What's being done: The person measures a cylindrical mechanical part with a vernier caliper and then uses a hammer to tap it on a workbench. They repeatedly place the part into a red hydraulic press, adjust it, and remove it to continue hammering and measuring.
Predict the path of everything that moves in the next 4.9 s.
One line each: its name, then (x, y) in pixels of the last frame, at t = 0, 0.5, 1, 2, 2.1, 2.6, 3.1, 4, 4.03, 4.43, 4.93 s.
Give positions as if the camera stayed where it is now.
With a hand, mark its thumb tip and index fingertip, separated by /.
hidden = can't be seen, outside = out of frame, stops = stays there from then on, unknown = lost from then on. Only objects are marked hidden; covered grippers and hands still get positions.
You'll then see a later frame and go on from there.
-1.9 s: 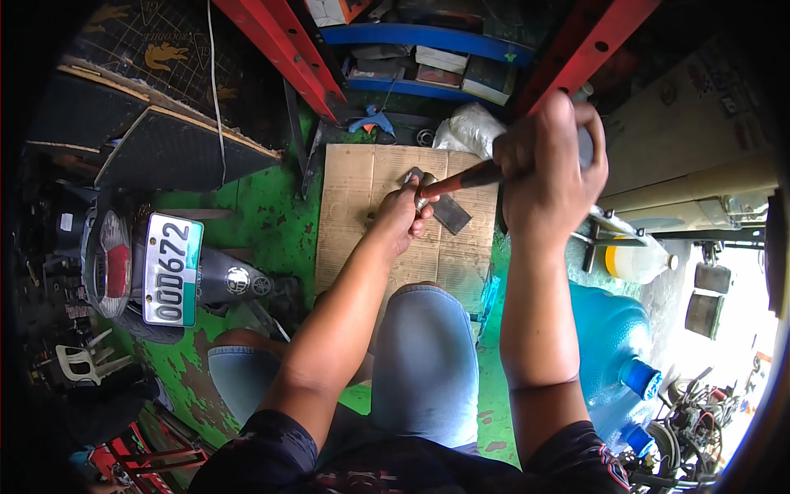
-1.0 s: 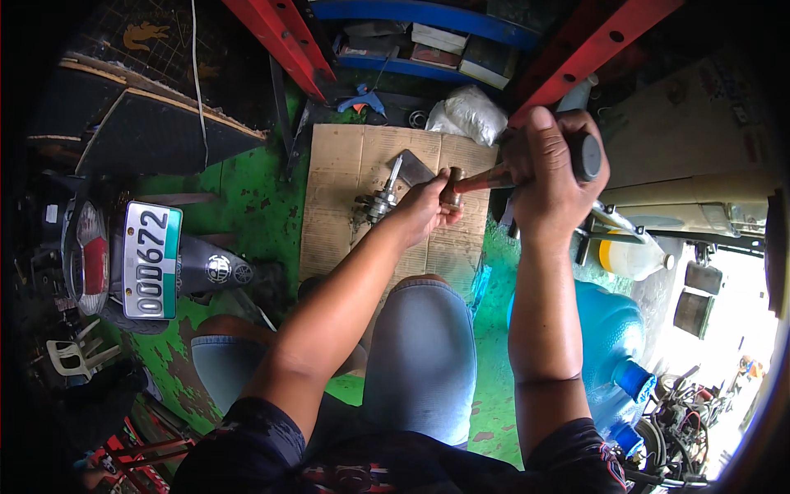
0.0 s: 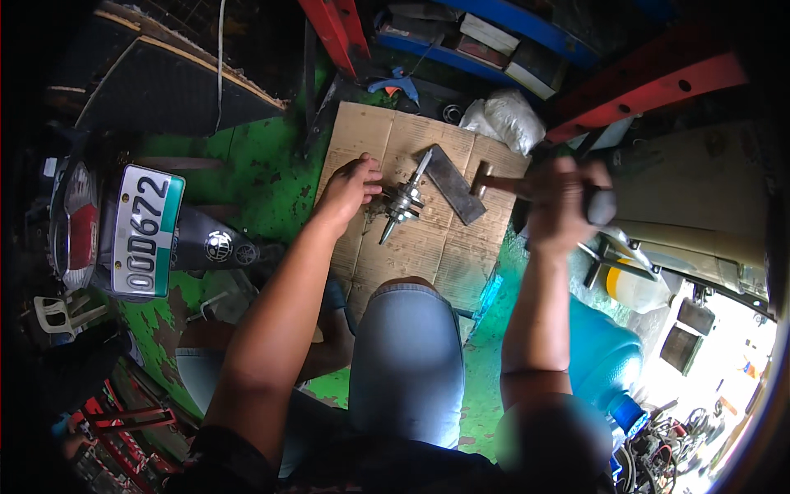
brass hammer with red and black handle: (513, 186) (528, 182) (539, 170) (510, 257) (510, 266) (475, 252) (479, 255) (493, 264) stops
steel crankshaft: (404, 201) (404, 201) (406, 203) (408, 205) (411, 204) (384, 216) (254, 192) hidden hidden hidden hidden
left hand: (366, 154)/(377, 164) (348, 147)/(359, 156) (420, 135)/(454, 157) (435, 174)/(415, 163) (434, 171)/(415, 161) (385, 154)/(390, 182) unknown
right hand: (561, 162)/(558, 182) (569, 145)/(570, 166) (682, 221)/(653, 237) (489, 277)/(491, 290) (490, 286)/(493, 300) (473, 260)/(488, 262) (344, 36)/(300, 94) unknown

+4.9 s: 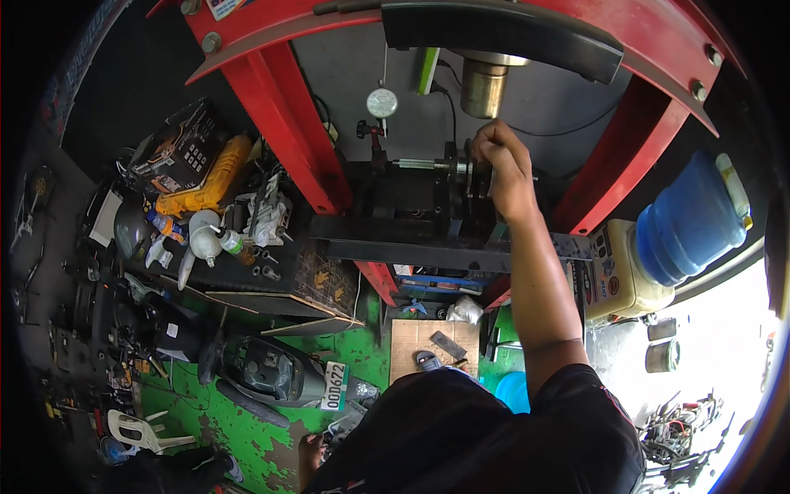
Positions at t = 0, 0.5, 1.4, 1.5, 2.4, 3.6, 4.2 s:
left hand: (322, 434)/(320, 438) (320, 434)/(321, 440) (325, 436)/(323, 439) (322, 428)/(318, 428) (407, 177)/(403, 175) (405, 168)/(406, 180) (405, 170)/(405, 176)
right hand: (483, 139)/(480, 147) (477, 159)/(483, 138) (490, 157)/(493, 137) (486, 156)/(490, 138) (488, 157)/(488, 144) (490, 164)/(492, 148) (491, 165)/(492, 148)

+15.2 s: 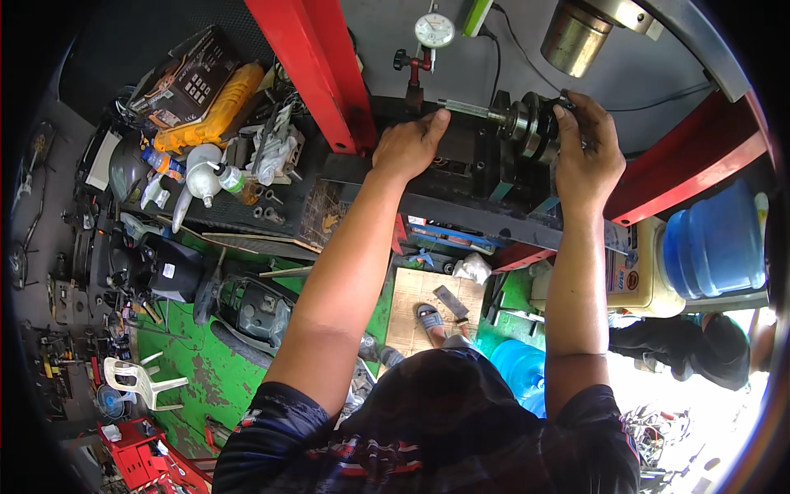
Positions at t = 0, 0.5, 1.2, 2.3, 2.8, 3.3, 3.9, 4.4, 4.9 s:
brass hammer with red and black handle: (464, 327) (464, 327) (464, 327) (464, 327) (467, 335) (470, 331) (444, 310) (467, 310) (463, 325)
steel crankshaft: (532, 126) (534, 126) (547, 129) (424, 381) (428, 325) (432, 309) stops
left hand: (444, 112)/(438, 120) (432, 102)/(435, 113) (463, 90)/(482, 118) (425, 377)/(411, 380) (429, 318)/(422, 320) (433, 303)/(427, 304) (432, 305)/(426, 305) stops
right hand: (562, 111)/(571, 97) (560, 112)/(573, 95) (547, 144)/(577, 112) (455, 340)/(454, 339) (466, 350)/(473, 348) (467, 341)/(472, 344) (446, 318)/(447, 326) (458, 322)/(454, 328) (460, 333)/(465, 338)

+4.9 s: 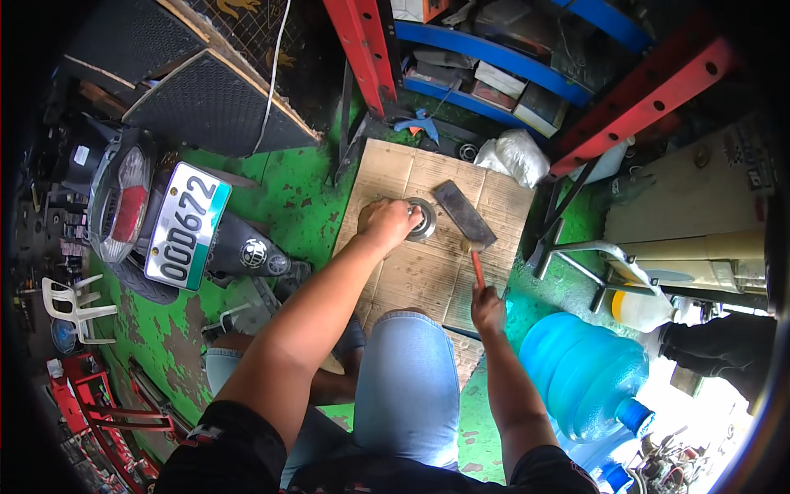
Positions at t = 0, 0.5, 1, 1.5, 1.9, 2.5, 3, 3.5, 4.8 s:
brass hammer with red and black handle: (479, 272) (485, 275) (498, 283) stops
left hand: (419, 209)/(404, 216) (408, 225)/(392, 228) unknown
right hand: (475, 283)/(482, 294) (440, 194)/(439, 204) (231, 75)/(193, 193) unknown

